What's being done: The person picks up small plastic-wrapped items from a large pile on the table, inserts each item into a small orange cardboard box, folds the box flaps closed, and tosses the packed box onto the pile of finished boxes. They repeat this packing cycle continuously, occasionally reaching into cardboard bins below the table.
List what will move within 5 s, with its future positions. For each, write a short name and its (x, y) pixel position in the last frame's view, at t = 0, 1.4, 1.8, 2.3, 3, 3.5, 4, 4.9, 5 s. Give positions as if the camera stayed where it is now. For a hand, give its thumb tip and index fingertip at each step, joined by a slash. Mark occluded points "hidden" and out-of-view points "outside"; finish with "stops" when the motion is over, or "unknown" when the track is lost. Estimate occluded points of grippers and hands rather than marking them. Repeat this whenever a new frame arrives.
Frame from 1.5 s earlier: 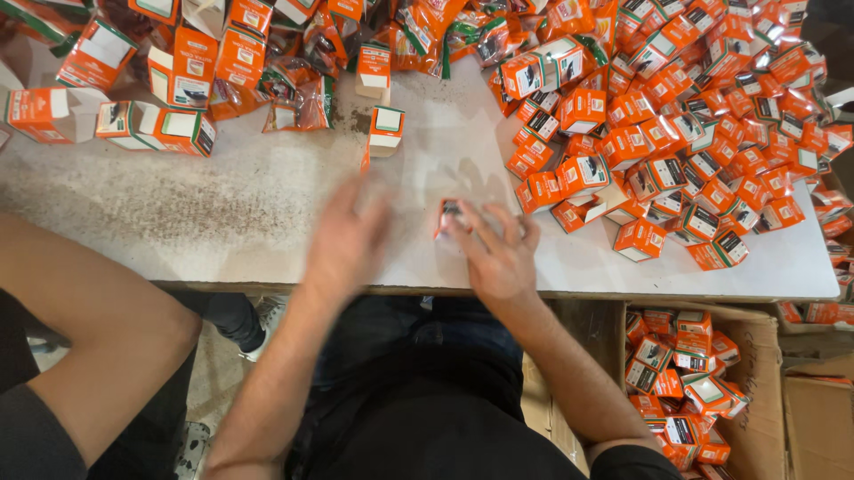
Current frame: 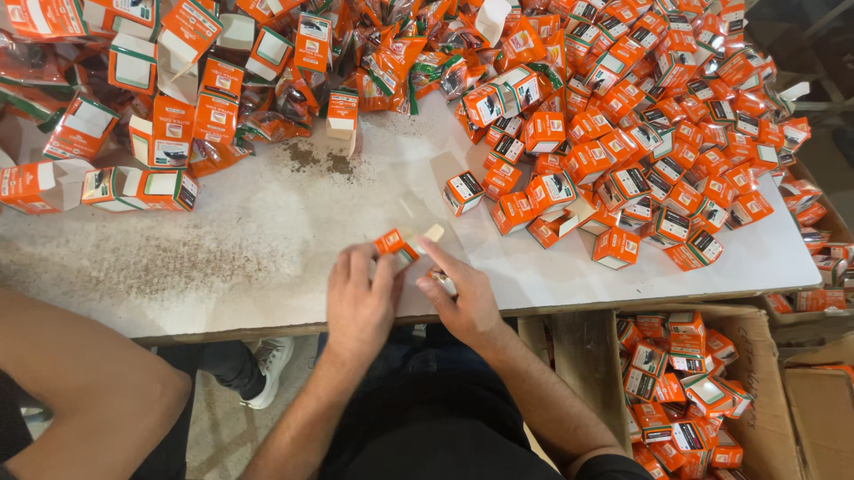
small orange cardboard box: (396, 248) (419, 282) (414, 281) (415, 268) (412, 276) (413, 272) stops
item in orange plastic wrapper: (442, 281) hidden hidden (467, 267) (412, 278) (415, 277) (416, 280) (405, 278) (408, 272)
left hand: (398, 283)/(390, 256) (391, 300)/(402, 280) (422, 313)/(398, 291) (415, 293)/(404, 246) (409, 305)/(406, 254) (414, 303)/(405, 260) (414, 303)/(407, 269) (411, 296)/(401, 274) (409, 294)/(405, 274)
right hand: (427, 280)/(426, 249) (439, 274)/(433, 255) (439, 274)/(436, 262) (463, 288)/(483, 252) (423, 273)/(413, 254) (426, 292)/(420, 256) (425, 275)/(422, 252) (413, 272)/(409, 254) (418, 272)/(413, 255)

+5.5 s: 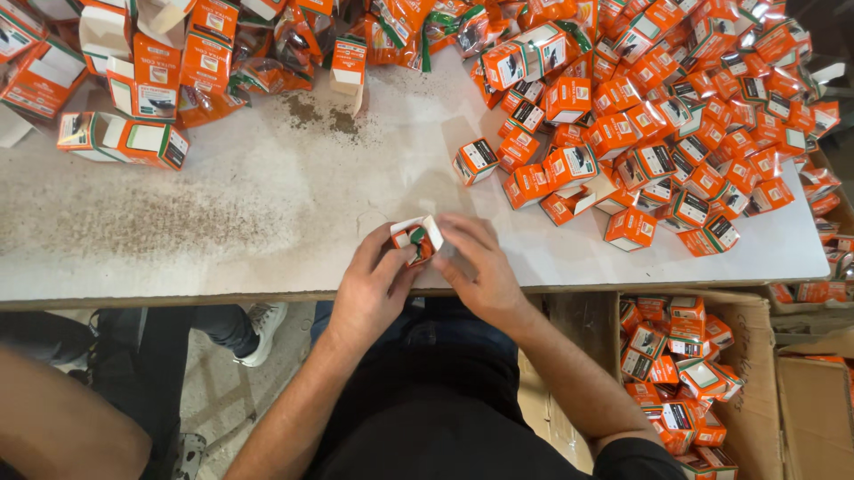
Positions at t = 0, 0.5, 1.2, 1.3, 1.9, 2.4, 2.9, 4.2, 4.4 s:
small orange cardboard box: (416, 240) (413, 242) (414, 251) (414, 250) (459, 177) stops
small orange cardboard box: (348, 67) (348, 67) (348, 67) (348, 67) (348, 67) (348, 67) (354, 50) (418, 234) (413, 235)
item in orange plastic wrapper: (272, 79) (272, 79) (272, 79) (272, 79) (268, 70) (398, 219) (421, 260) (467, 249) (455, 250)
left hand: (418, 266)/(412, 247) (416, 269)/(410, 249) (414, 272)/(403, 237) (414, 274)/(411, 246) (313, 92)/(311, 59) (387, 214)/(384, 190) (389, 80)/(392, 66) (418, 259)/(406, 207) (417, 262)/(407, 208)
right hand: (434, 263)/(441, 222) (426, 264)/(415, 236) (419, 268)/(415, 240) (418, 264)/(415, 239) (472, 203)/(472, 169) (384, 254)/(384, 205) (420, 264)/(400, 239) (466, 267)/(491, 223) (465, 273)/(472, 244)

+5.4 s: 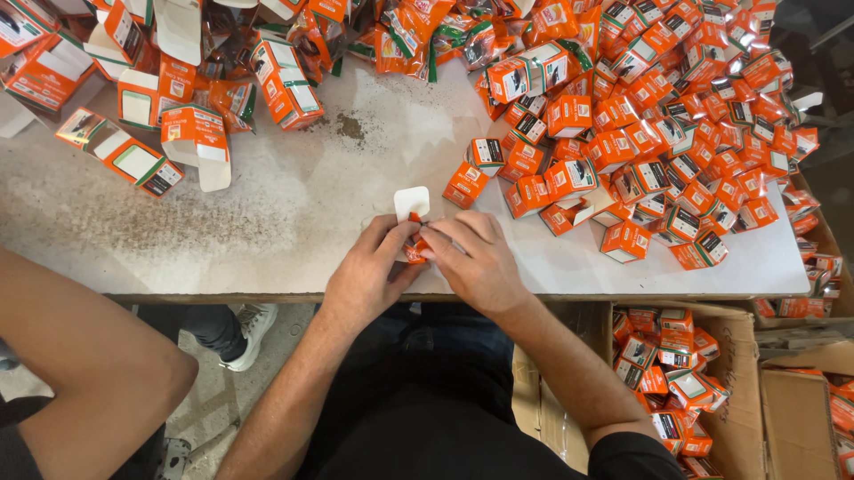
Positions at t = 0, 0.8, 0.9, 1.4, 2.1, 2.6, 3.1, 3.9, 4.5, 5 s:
small orange cardboard box: (415, 240) (421, 244) (420, 242) (415, 243) (421, 255) (421, 258) (485, 175) stops
small orange cardboard box: outside outside outside outside outside outside outside outside (365, 97) (432, 268)
item in orange plastic wrapper: hidden hidden hidden hidden hidden hidden hidden (431, 250) (450, 258) (468, 266)
left hand: (422, 268)/(415, 225) (419, 270)/(407, 242) (418, 272)/(417, 251) (419, 269)/(407, 252) (419, 275)/(404, 236) (416, 280)/(415, 273) (341, 6)/(340, 10) (324, 124)/(303, 98) (376, 100)/(394, 78) (420, 255)/(394, 253)
right hand: (434, 255)/(428, 234) (422, 269)/(421, 237) (423, 267)/(421, 236) (420, 263)/(419, 243) (425, 269)/(423, 248) (429, 285)/(425, 256) (486, 218)/(488, 189) (416, 261)/(427, 246) (466, 242)/(453, 219) (445, 260)/(463, 230)

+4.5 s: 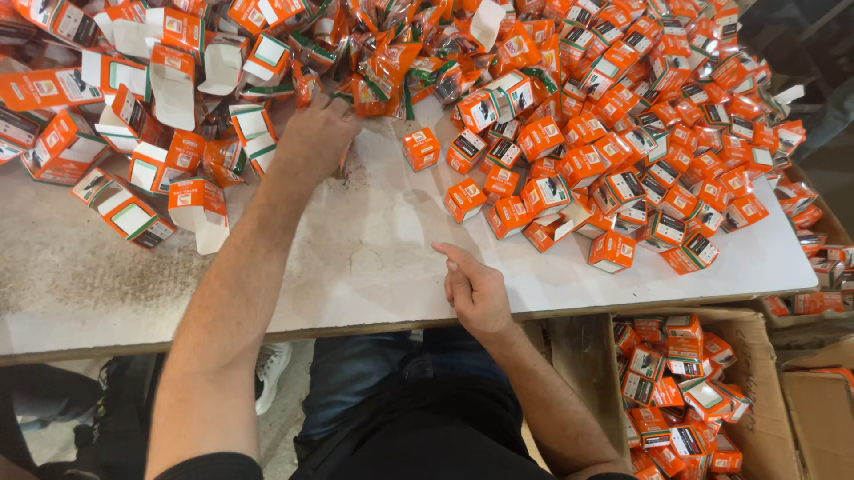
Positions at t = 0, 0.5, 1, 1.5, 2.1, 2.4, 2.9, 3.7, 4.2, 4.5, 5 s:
small orange cardboard box: (342, 140) (415, 294) (407, 282) (401, 277) (399, 277) (399, 277) (402, 271) (407, 275) (403, 280) (404, 277) (462, 226)
item in orange plastic wrapper: (436, 282) (452, 289) (444, 268) (438, 279) (402, 283) (405, 282) (409, 276) (408, 277) hidden hidden hidden
left hand: (352, 141)/(366, 120) (404, 282)/(380, 282) (417, 302)/(398, 278) (415, 299)/(401, 256) (412, 299)/(400, 260) (409, 301)/(400, 271) (401, 299)/(395, 266) (408, 299)/(397, 286) (407, 300)/(390, 272) (404, 303)/(397, 291) (405, 77)/(404, 15)
right hand: (451, 265)/(436, 244) (429, 284)/(443, 254) (430, 278)/(439, 246) (437, 304)/(441, 264) (417, 286)/(413, 276) (412, 276)/(411, 262) (409, 299)/(413, 253) (420, 275)/(446, 244) (413, 292)/(408, 271) (414, 306)/(407, 283) (465, 257)/(466, 231)

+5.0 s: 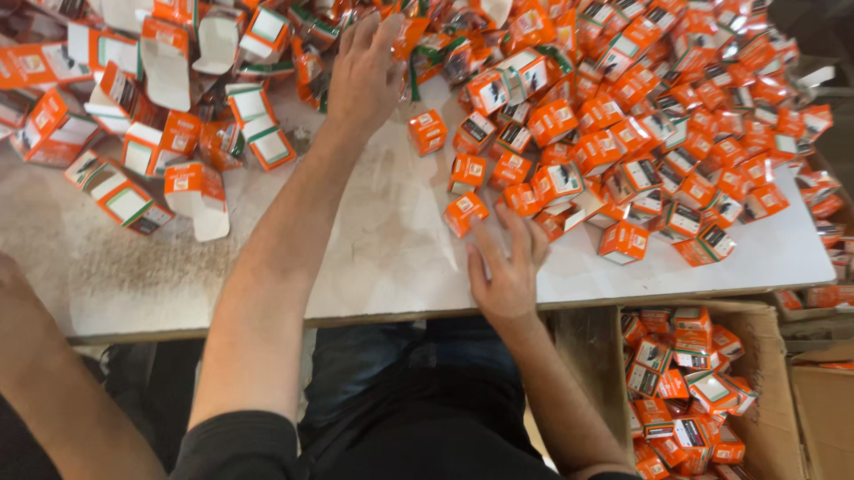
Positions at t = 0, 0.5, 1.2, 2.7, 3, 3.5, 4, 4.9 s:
small orange cardboard box: (266, 36) (266, 36) (274, 21) (419, 262) stops
item in orange plastic wrapper: (403, 47) (439, 174) (420, 290) (456, 275) (463, 280) (418, 270) (415, 274) hidden
left hand: (412, 55)/outside (426, 179)/(422, 163) (295, 7)/outside (419, 285)/(408, 251) (418, 289)/(409, 248) (415, 293)/(406, 248) (414, 294)/(404, 248) (419, 292)/(404, 276)
right hand: (472, 246)/(474, 219) (458, 268)/(502, 220) (400, 285)/(414, 268) (442, 286)/(467, 253) (448, 297)/(464, 257) (425, 290)/(429, 249) (417, 284)/(419, 256) (423, 278)/(438, 251)

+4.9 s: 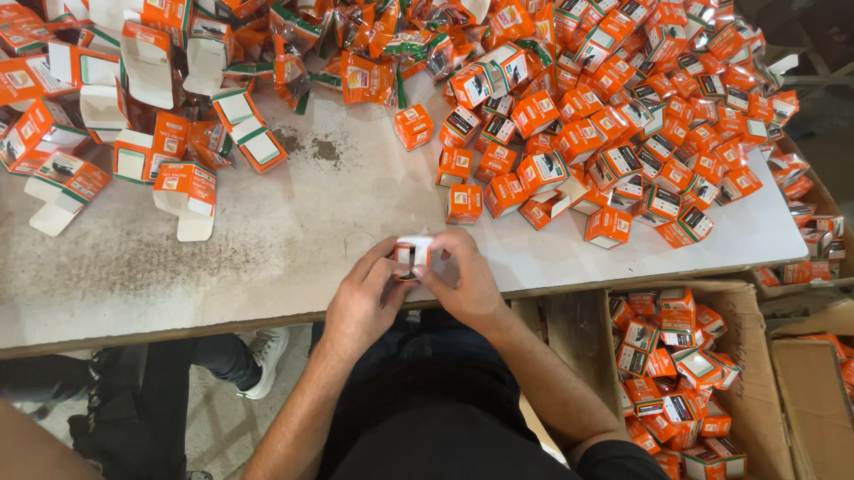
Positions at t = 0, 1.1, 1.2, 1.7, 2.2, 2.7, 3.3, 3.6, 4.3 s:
small orange cardboard box: (411, 259) (501, 143) (511, 121) stops
small orange cardboard box: (472, 84) (472, 84) (490, 75) (364, 162) (236, 234) (319, 245) (402, 269) (404, 271) (399, 250)
small orange cardboard box: (506, 68) (506, 68) (517, 64) (385, 150) (254, 41) (306, 157) stops
item in orange plastic wrapper: (368, 80) (368, 80) (368, 80) (368, 80) (350, 71) (399, 276) hidden hidden (419, 240)
left hand: (413, 282)/(397, 267) (454, 98)/(441, 59) (502, 81)/(489, 17) (357, 208)/(333, 128) (271, 248)/(203, 216) (333, 265)/(296, 231) (385, 287)/(385, 272) (408, 299)/(393, 277) (398, 283)/(392, 222)
right hand: (416, 268)/(429, 241) (496, 175)/(504, 148) (503, 167)/(509, 142) (398, 206)/(443, 113) (324, 110)/(337, 41) (409, 284)/(397, 266) (425, 249)/(428, 238) (416, 245)/(426, 245) (411, 276)/(419, 239)

